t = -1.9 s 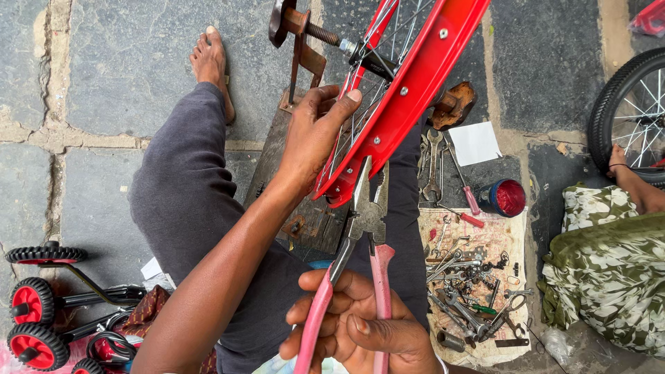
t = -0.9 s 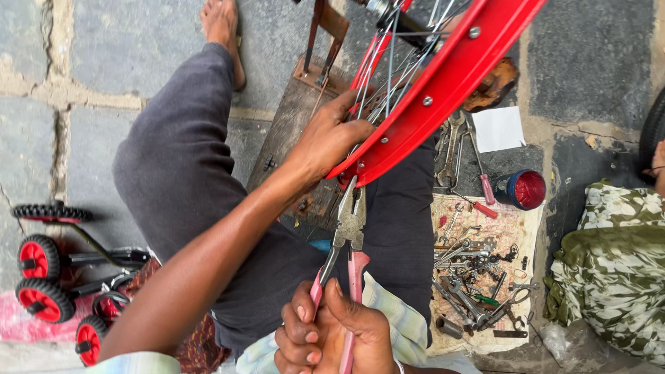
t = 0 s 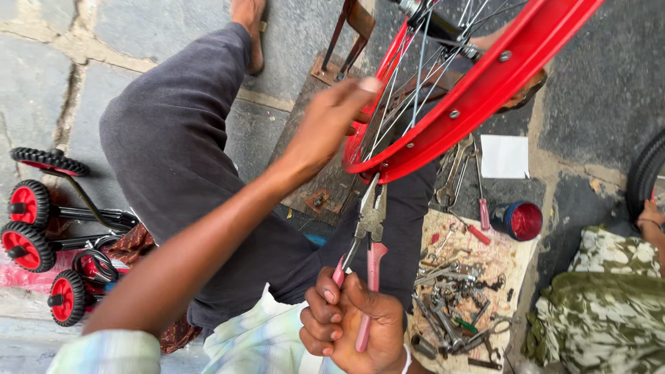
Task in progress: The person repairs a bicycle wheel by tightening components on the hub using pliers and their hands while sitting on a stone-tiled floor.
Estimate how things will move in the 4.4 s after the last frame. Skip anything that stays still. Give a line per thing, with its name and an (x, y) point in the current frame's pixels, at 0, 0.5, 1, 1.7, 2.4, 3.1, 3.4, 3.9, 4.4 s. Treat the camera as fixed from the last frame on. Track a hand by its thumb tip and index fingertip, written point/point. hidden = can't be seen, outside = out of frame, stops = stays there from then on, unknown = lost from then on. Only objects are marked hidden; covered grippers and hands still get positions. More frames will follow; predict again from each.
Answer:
red spoked bicycle wheel: (442, 36) (436, 20) (420, 27) (434, 37) (443, 47) (474, 48) (504, 50) (494, 40) (520, 36)
pink-handled pliers: (365, 241) (376, 197) (373, 211) (383, 217) (383, 234) (402, 217) (407, 217) (405, 216) hidden
left hand: (372, 84)/(377, 87) (322, 186)/(325, 180) (351, 162)/(371, 149) (366, 167)/(376, 169) (396, 177)/(383, 140) (403, 172)/(392, 143) (424, 182)/(410, 150) (406, 174)/(391, 150) (427, 175)/(409, 123)
right hand: (359, 277)/(339, 300) (349, 248)/(330, 266) (360, 279)/(345, 294) (380, 279)/(363, 299) (374, 218)/(360, 220) (391, 172)/(375, 175) (390, 173)/(374, 178) (379, 164)/(364, 169) (381, 178)/(369, 185)

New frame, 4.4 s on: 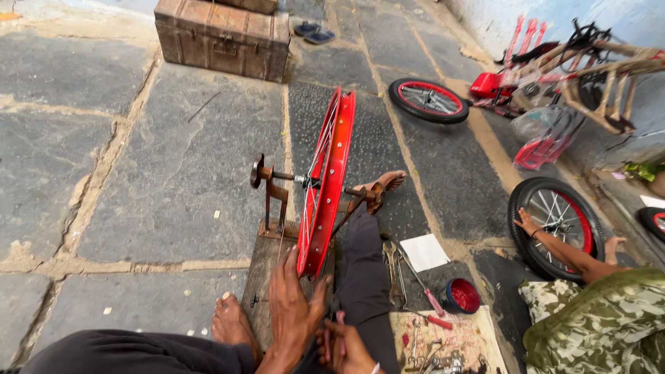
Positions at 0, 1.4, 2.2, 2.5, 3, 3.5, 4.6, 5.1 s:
red spoked bicycle wheel: (325, 184) (236, 262) (236, 262) (252, 238) (229, 269) (219, 278) (215, 284) (220, 284)
round metal spoke key: hidden hidden hidden (288, 338) (285, 358) stops
left hand: (325, 277)/(291, 246) (157, 330)/(157, 334) (223, 309)/(193, 284) (226, 303)/(202, 278) (228, 345)/(212, 335) (223, 341)/(204, 324) (218, 347)/(200, 332) (223, 339)/(209, 322)
right hand: (325, 316)/(318, 327) (292, 329)/(296, 313) (306, 318)/(311, 320) (294, 328)/(289, 337) (285, 356)/(278, 362) (285, 344)/(278, 353) stops

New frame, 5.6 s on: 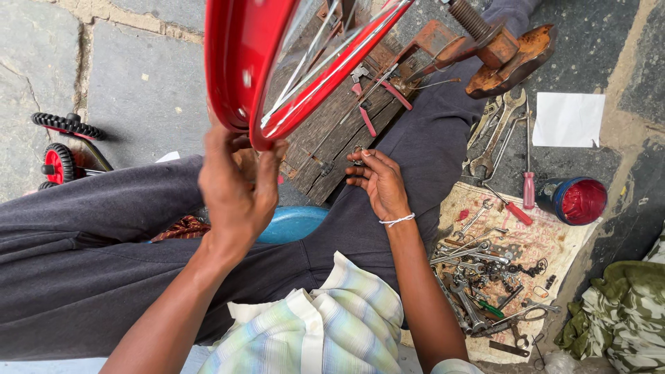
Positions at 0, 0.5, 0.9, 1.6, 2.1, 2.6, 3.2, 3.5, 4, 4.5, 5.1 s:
red spoked bicycle wheel: (296, 47) (288, 51) (289, 53) (295, 50) (291, 49) (323, 12) outside outside outside outside outside
round metal spoke key: (359, 156) (358, 155) (359, 155) (358, 153) (356, 155) (354, 156) (349, 99) (340, 101) (386, 109) (331, 116) (291, 69)
left hand: (279, 142)/(241, 106) (289, 142)/(273, 116) (294, 145)/(255, 99) (295, 145)/(261, 96) (293, 146)/(269, 111) (279, 145)/(257, 116) (256, 115)/(246, 81) (245, 113)/(235, 114) (256, 109)/(253, 111) (228, 116)/(221, 111) (217, 132)/(214, 100)
right hand: (367, 152)/(356, 157) (367, 150)/(356, 156) (368, 151)/(357, 156) (366, 149)/(355, 154) (364, 150)/(354, 155) (359, 147)/(347, 152) (329, 125)/(359, 93) (319, 128)/(359, 77) (367, 131)/(363, 116) (307, 144)/(355, 102) (267, 113)/(287, 62)

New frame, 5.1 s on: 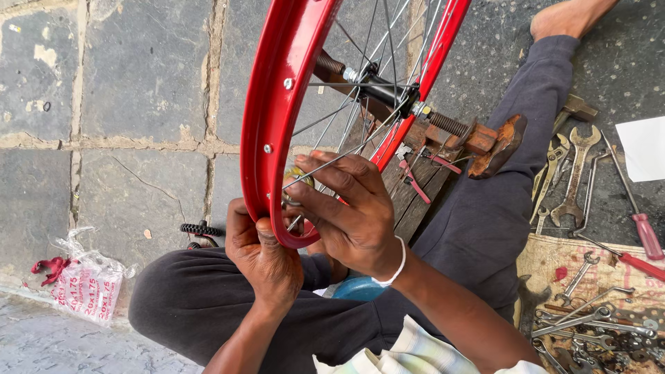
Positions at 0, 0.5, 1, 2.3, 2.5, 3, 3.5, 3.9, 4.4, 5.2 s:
red spoked bicycle wheel: (364, 88) (365, 84) (365, 87) (364, 81) (363, 83) (363, 71) (364, 76) (365, 78) (362, 83) (368, 76)
round metal spoke key: (298, 183) (291, 204) (295, 205) (319, 230) (302, 174) (289, 195) (286, 206) (290, 200) (303, 199) (295, 187)
left hand: (264, 230)/(269, 207) (263, 227)/(269, 200) (260, 232)/(267, 202) (248, 224)/(262, 213) (252, 229)/(255, 211) (256, 221)/(261, 189) (254, 219)/(267, 203) (257, 220)/(264, 204) (259, 222)/(261, 196) (257, 209)/(262, 174)
right hand: (292, 212)/(289, 183) (296, 218)/(288, 187) (288, 225)/(302, 184) (321, 238)/(328, 218) (315, 188)/(306, 165) (293, 227)/(288, 191) (286, 217)/(283, 181) (285, 212)/(283, 181) (290, 206)/(279, 174) (294, 218)/(291, 168)

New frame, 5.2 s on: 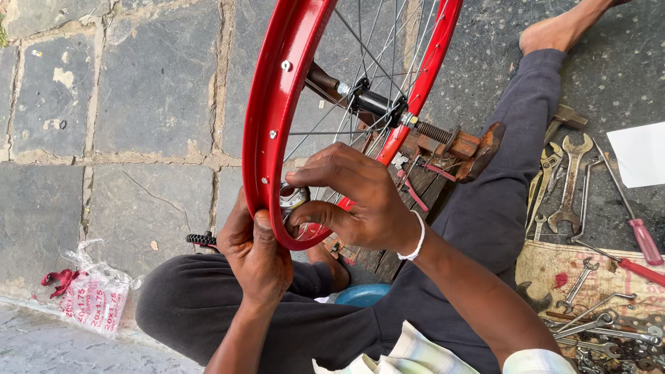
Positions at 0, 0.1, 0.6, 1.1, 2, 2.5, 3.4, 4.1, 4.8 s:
round metal spoke key: (294, 197) (298, 208) (292, 202) (290, 207) (291, 179) (286, 195) (282, 190) (313, 202) (318, 207)
left hand: (261, 219)/(267, 188) (267, 220)/(274, 197) (261, 224)/(279, 198) (255, 224)/(277, 211) (252, 218)/(251, 199) (253, 216)/(246, 182) (256, 221)/(270, 206) (281, 228)/(287, 224) (294, 229)/(296, 214)
right hand: (293, 226)/(290, 180) (291, 198)/(294, 177) (284, 228)/(285, 181) (285, 237)/(287, 185) (286, 206)/(291, 175) (285, 210)/(287, 180) (280, 206)/(290, 174) (309, 223)/(319, 200) (322, 219)/(312, 189)

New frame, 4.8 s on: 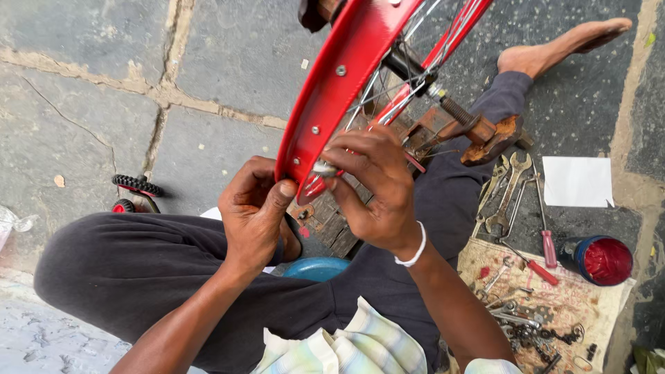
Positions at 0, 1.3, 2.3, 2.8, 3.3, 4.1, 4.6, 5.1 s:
red spoked bicycle wheel: (384, 64) (391, 67) (377, 80) (388, 76) (390, 80) (390, 76) (388, 78) (395, 88)
round metal spoke key: (325, 168) (317, 158) (289, 171) (295, 176) (302, 167) (293, 175) (301, 168) (307, 169)
left hand: (289, 187)/(289, 173) (285, 159)/(297, 144) (262, 183)/(259, 163) (264, 183)/(269, 161) (268, 186)/(277, 164) (272, 179)/(279, 159) (268, 184)/(276, 165) (277, 186)/(286, 168)
right hand: (323, 182)/(326, 148) (305, 173)/(323, 161) (294, 187)/(294, 155) (305, 201)/(300, 157) (294, 193)/(308, 160) (303, 180)/(294, 148) (300, 195)/(301, 153) (292, 189)/(309, 166)

